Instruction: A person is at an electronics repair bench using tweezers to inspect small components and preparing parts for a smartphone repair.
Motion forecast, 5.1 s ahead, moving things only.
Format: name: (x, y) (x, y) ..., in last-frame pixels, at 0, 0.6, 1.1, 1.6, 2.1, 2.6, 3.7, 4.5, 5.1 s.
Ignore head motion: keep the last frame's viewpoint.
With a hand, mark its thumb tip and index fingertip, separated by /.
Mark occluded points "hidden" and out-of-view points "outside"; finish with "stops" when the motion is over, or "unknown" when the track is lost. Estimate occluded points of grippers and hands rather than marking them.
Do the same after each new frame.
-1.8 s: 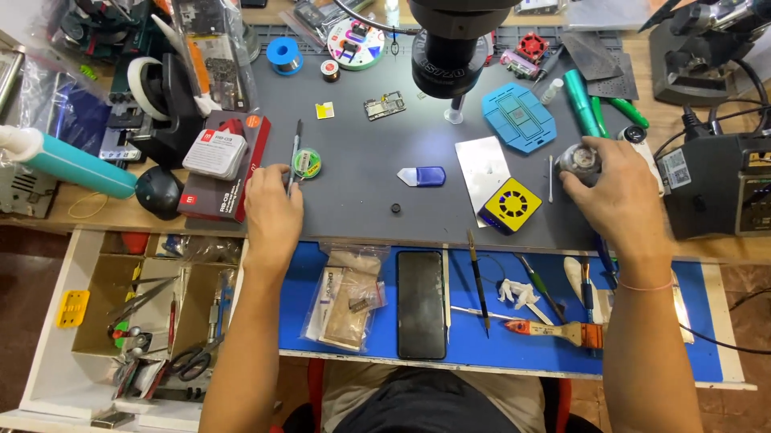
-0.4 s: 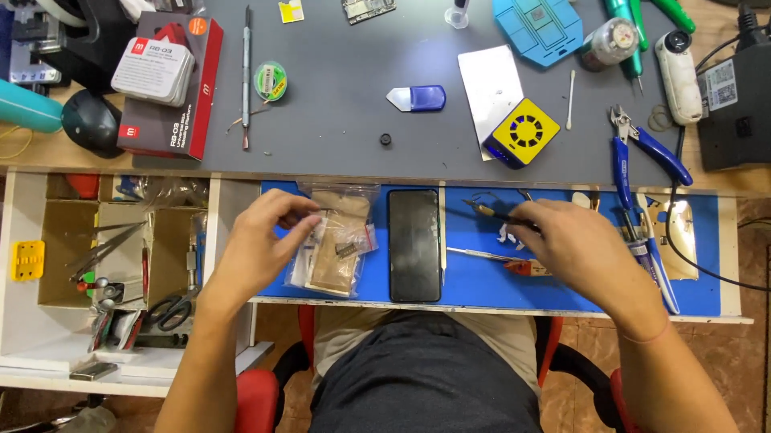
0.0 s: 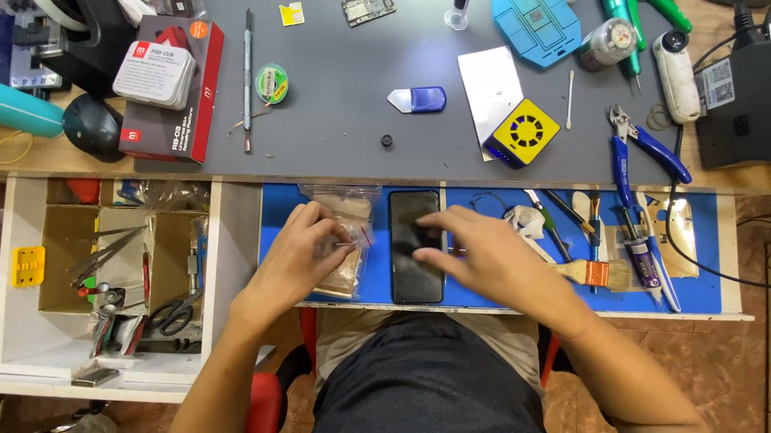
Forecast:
black smartphone with teal edge: (416, 247) (416, 247) (416, 247) (416, 247) (416, 247) (416, 247) (416, 247) (422, 258) (78, 30)
large clear zip bag with brown parts: (339, 243) (340, 246) (344, 236) (347, 231) (361, 224) (359, 257) (337, 244) stops
small clear bag with dark part: (358, 237) (415, 187) (376, 207) hidden hidden hidden hidden hidden hidden
left hand: (348, 252)/(345, 244) (328, 214)/(311, 207) (340, 220)/(324, 202) (326, 210)/(341, 197) (339, 223)/(339, 196) (350, 234)/(347, 198) (395, 241)/(390, 207) (416, 226)/(407, 212) (34, 157)/(56, 129)
right hand: (422, 257)/(419, 222) (424, 192)/(426, 181) (395, 207)/(388, 194) (367, 221)/(354, 205) (352, 247)/(364, 231) (355, 259)/(354, 256) (411, 304)/(453, 238) (424, 285)/(445, 261) (140, 114)/(152, 39)

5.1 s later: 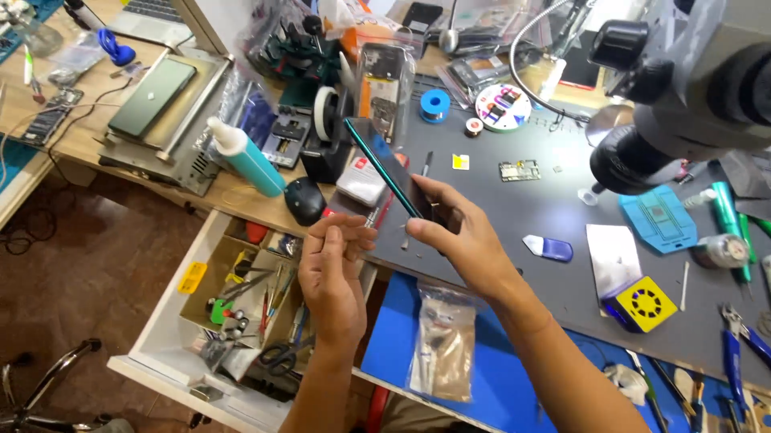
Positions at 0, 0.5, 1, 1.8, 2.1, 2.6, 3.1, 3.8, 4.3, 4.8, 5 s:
black smartphone with teal edge: (392, 172) (289, 104) (147, 62) (175, 58) hidden hidden hidden hidden hidden hidden hidden
left hand: (330, 232)/(343, 217) (309, 199)/(315, 187) (273, 215)/(281, 204) (307, 215)/(308, 205) (404, 240)/(405, 228) (519, 289)/(498, 241) (513, 230)/(519, 214) (510, 234)/(515, 221) (520, 244)/(522, 243) (568, 358)/(578, 342) outside
right hand: (405, 225)/(412, 178) (312, 148)/(327, 112) (161, 91)/(170, 50) (280, 65)/(289, 26) (491, 265)/(482, 252) (644, 373)/(627, 352) (689, 342)/(690, 324) (672, 315)/(690, 297) (603, 337)/(603, 321) (671, 385)/(668, 367) (702, 385)/(695, 366)

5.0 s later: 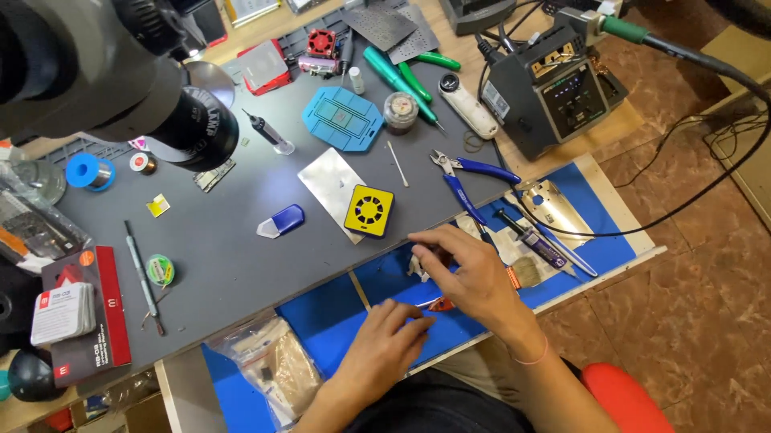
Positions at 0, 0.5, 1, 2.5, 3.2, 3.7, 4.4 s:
large clear zip bag with brown parts: (271, 367) (271, 367) (271, 367) (226, 358) outside hidden hidden
left hand: (428, 334)/(432, 320) (231, 298)/(227, 282) (212, 279)/(208, 262) (140, 384)/(156, 365) outside (164, 427)/(154, 415) outside
right hand: (416, 252)/(408, 237) (350, 275)/(342, 257) (317, 304)/(341, 317) (244, 375)/(236, 354) (130, 418)/outside (159, 401)/(150, 405) outside/(144, 432)

